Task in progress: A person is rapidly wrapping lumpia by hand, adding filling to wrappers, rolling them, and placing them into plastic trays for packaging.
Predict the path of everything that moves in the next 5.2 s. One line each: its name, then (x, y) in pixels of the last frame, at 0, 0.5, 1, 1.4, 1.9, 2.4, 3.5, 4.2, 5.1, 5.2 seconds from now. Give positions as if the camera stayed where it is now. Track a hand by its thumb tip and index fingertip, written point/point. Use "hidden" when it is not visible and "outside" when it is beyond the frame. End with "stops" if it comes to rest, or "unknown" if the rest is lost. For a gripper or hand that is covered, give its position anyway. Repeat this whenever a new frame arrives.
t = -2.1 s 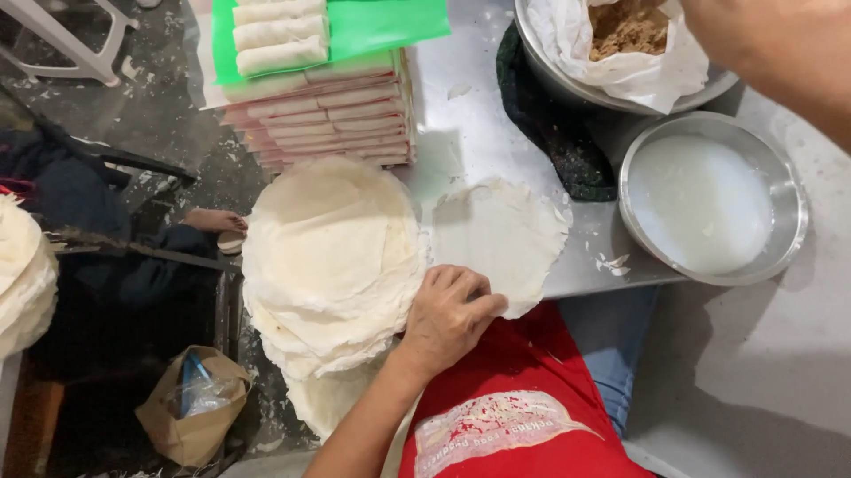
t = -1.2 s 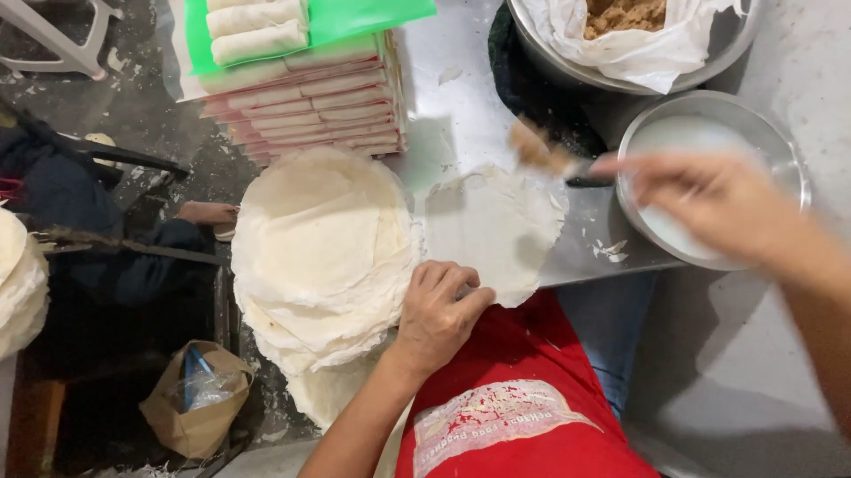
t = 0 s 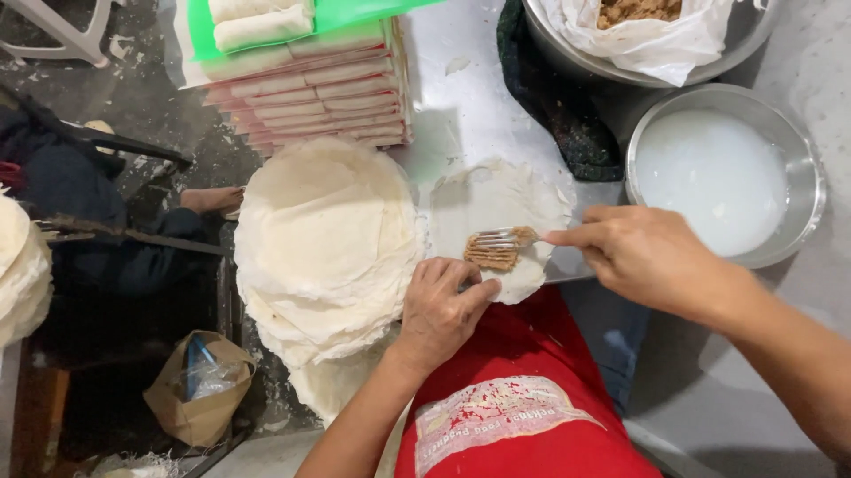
metal fork: (527, 238) (582, 162) (645, 78) (699, 3) stops
thin lumpia wrapper: (500, 227) (500, 227) (500, 227) (500, 227) (502, 213) (497, 210) (492, 207) (490, 200) stops
left hand: (492, 281)/(494, 285) (490, 283)/(491, 289) (493, 283)/(495, 286) (493, 282)/(493, 288) (487, 237)/(489, 236) (490, 249)/(495, 238) (485, 239)/(508, 233) (475, 233)/(486, 236) (470, 210)/(473, 211) (469, 203)/(470, 208)
right hand: (592, 246)/(550, 235) (733, 73)/(714, 48) unknown

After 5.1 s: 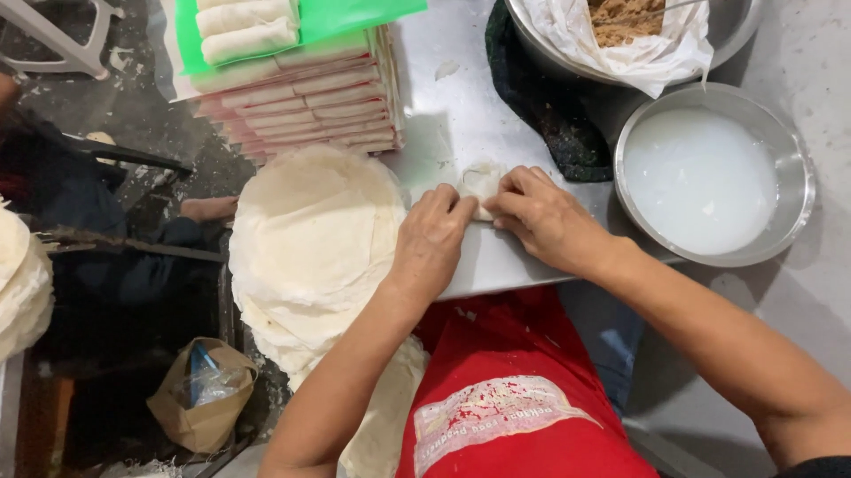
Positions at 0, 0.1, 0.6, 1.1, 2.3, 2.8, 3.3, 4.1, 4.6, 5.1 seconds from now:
thin lumpia wrapper: (481, 199) (482, 197) (482, 193) (483, 181) (466, 149) hidden hidden hidden hidden hidden
thin lumpia wrapper: hidden hidden hidden hidden hidden hidden hidden (457, 241) (491, 225) (493, 234)
left hand: (462, 213)/(465, 214) (461, 207)/(463, 211) (465, 205)/(459, 204) (458, 186)/(460, 192) (444, 140)/(446, 127) (304, 63)/(330, 36) (285, 87)/(273, 31) (401, 206)/(392, 165) (493, 300)/(481, 288) (490, 294)/(495, 287)
right hand: (494, 214)/(494, 212) (494, 208)/(494, 206) (499, 203)/(499, 198) (500, 176)/(501, 186) (485, 146)/(486, 139) unknown

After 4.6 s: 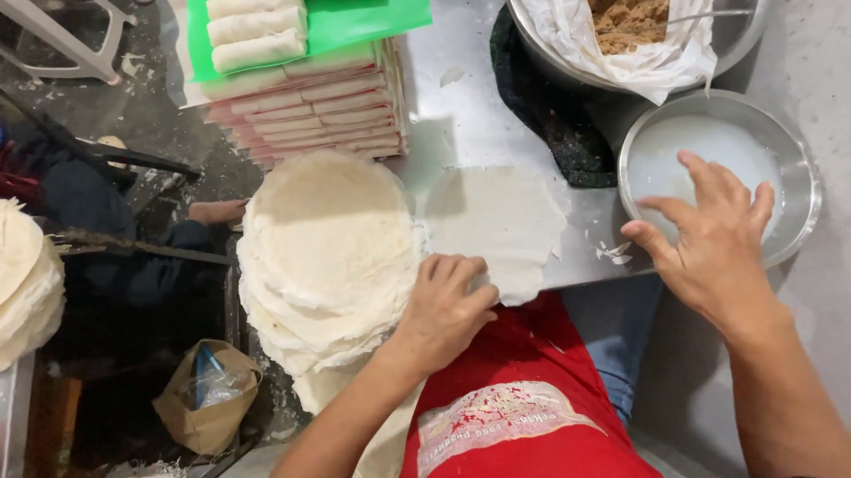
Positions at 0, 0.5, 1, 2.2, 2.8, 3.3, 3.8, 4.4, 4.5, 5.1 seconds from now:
metal fork: (689, 17) (689, 17) (689, 17) hidden (576, 202) (564, 253) (546, 255) (552, 184) (611, 104) (689, 31)
dollop of brown filling: hidden hidden hidden hidden (526, 203) (498, 263) (496, 264) (502, 268) (502, 268) hidden
left hand: (497, 307)/(485, 294) (494, 301)/(499, 294) (488, 294)/(487, 303) (493, 294)/(486, 305) (479, 277)/(487, 294) (480, 292)/(481, 302) (479, 293)/(486, 294) (482, 293)/(487, 294) (483, 282)/(484, 284) (482, 222)/(486, 205)
right hand: (624, 226)/(639, 198) (464, 241)/(488, 188) (486, 234)/(503, 192) unknown

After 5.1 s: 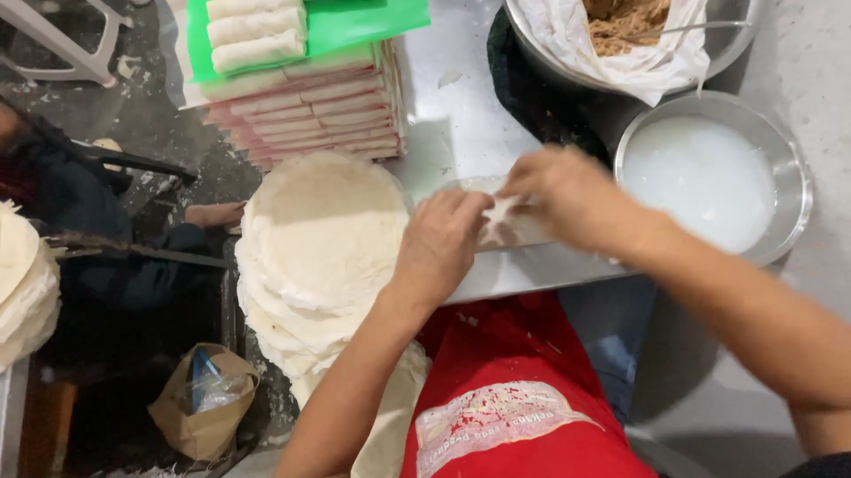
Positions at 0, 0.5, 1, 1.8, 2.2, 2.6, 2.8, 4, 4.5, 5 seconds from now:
thin lumpia wrapper: (499, 219) (495, 226) (500, 222) (471, 219) (487, 212) (472, 213) (475, 211) (485, 208) (482, 200) (484, 187)
left hand: (479, 220)/(483, 203) (487, 266)/(487, 263) (491, 244)/(495, 233) (433, 249)/(441, 249) (475, 240)/(482, 237) (466, 241)/(467, 233) (474, 244)/(475, 236) (470, 218)/(470, 219) (465, 194)/(460, 205) (459, 189)/(460, 194)
right hand: (519, 194)/(511, 192) (508, 264)/(509, 267) (522, 223)/(519, 226) (495, 238)/(471, 232) (497, 245)/(484, 240) (501, 255)/(469, 243) (497, 255)/(476, 245) (497, 221)/(498, 218) (500, 192)/(498, 199) (503, 187)/(497, 186)

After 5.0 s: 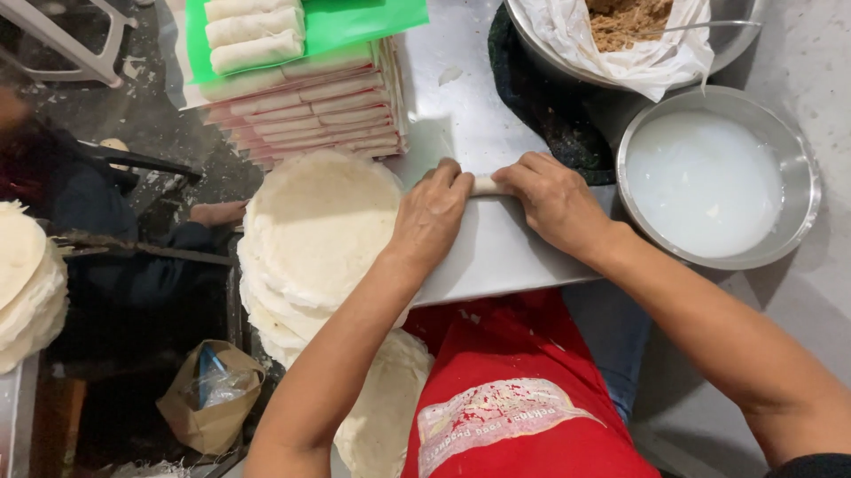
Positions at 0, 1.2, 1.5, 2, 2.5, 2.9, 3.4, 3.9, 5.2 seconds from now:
thin lumpia wrapper: (485, 186) hidden hidden hidden (337, 13) stops
small bunch of lumpia wrappers: hidden hidden hidden hidden hidden (326, 230) (318, 224) (464, 232) (392, 224)
left hand: (460, 189)/(461, 193) (297, 61)/(322, 45) (289, 66)/(321, 46) (292, 61)/outside (281, 88)/(213, 16) (246, 238)/(214, 211) (274, 277)/(323, 238) (422, 247)/(404, 204) (333, 200)/(333, 192)

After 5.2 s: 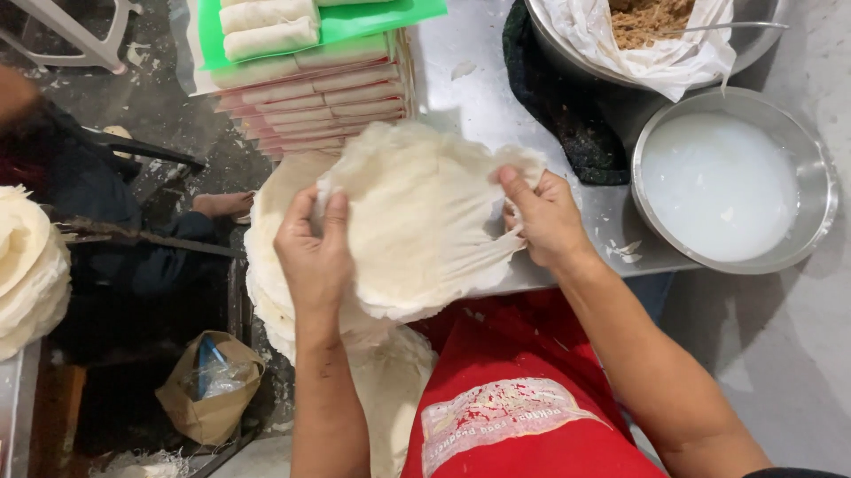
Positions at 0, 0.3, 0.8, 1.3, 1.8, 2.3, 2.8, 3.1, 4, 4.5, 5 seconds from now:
metal fork: (711, 27) (711, 27) (711, 27) (711, 27) (711, 27) (711, 27) (711, 27) (711, 27) (711, 27) (687, 19) (669, 13)
thin lumpia wrapper: (495, 219) (489, 226) (470, 248) (497, 234) (543, 233) (505, 223) stops
small bunch of lumpia wrappers: (406, 219) (394, 227) (397, 235) (352, 224) (334, 230) stops
left hand: (349, 193)/(349, 185) (312, 203)/(317, 199) (349, 234)/(350, 228) (273, 209)/(277, 212) (277, 216)/(231, 196) (490, 286)/(477, 259) (503, 278)/(492, 291) (516, 285)/(500, 275) (513, 295)/(505, 281) (504, 283)/(499, 290) (493, 278)/(494, 294)
right hand: (504, 168)/(501, 181) (501, 189)/(501, 195) (457, 203)/(460, 205) (525, 194)/(526, 195) (540, 186)/(530, 179) (565, 220)/(570, 159) (641, 230)/(661, 197) (509, 218)/(520, 173) (540, 160)/(548, 123) (742, 35)/(705, 14) (686, 12)/(679, 12)

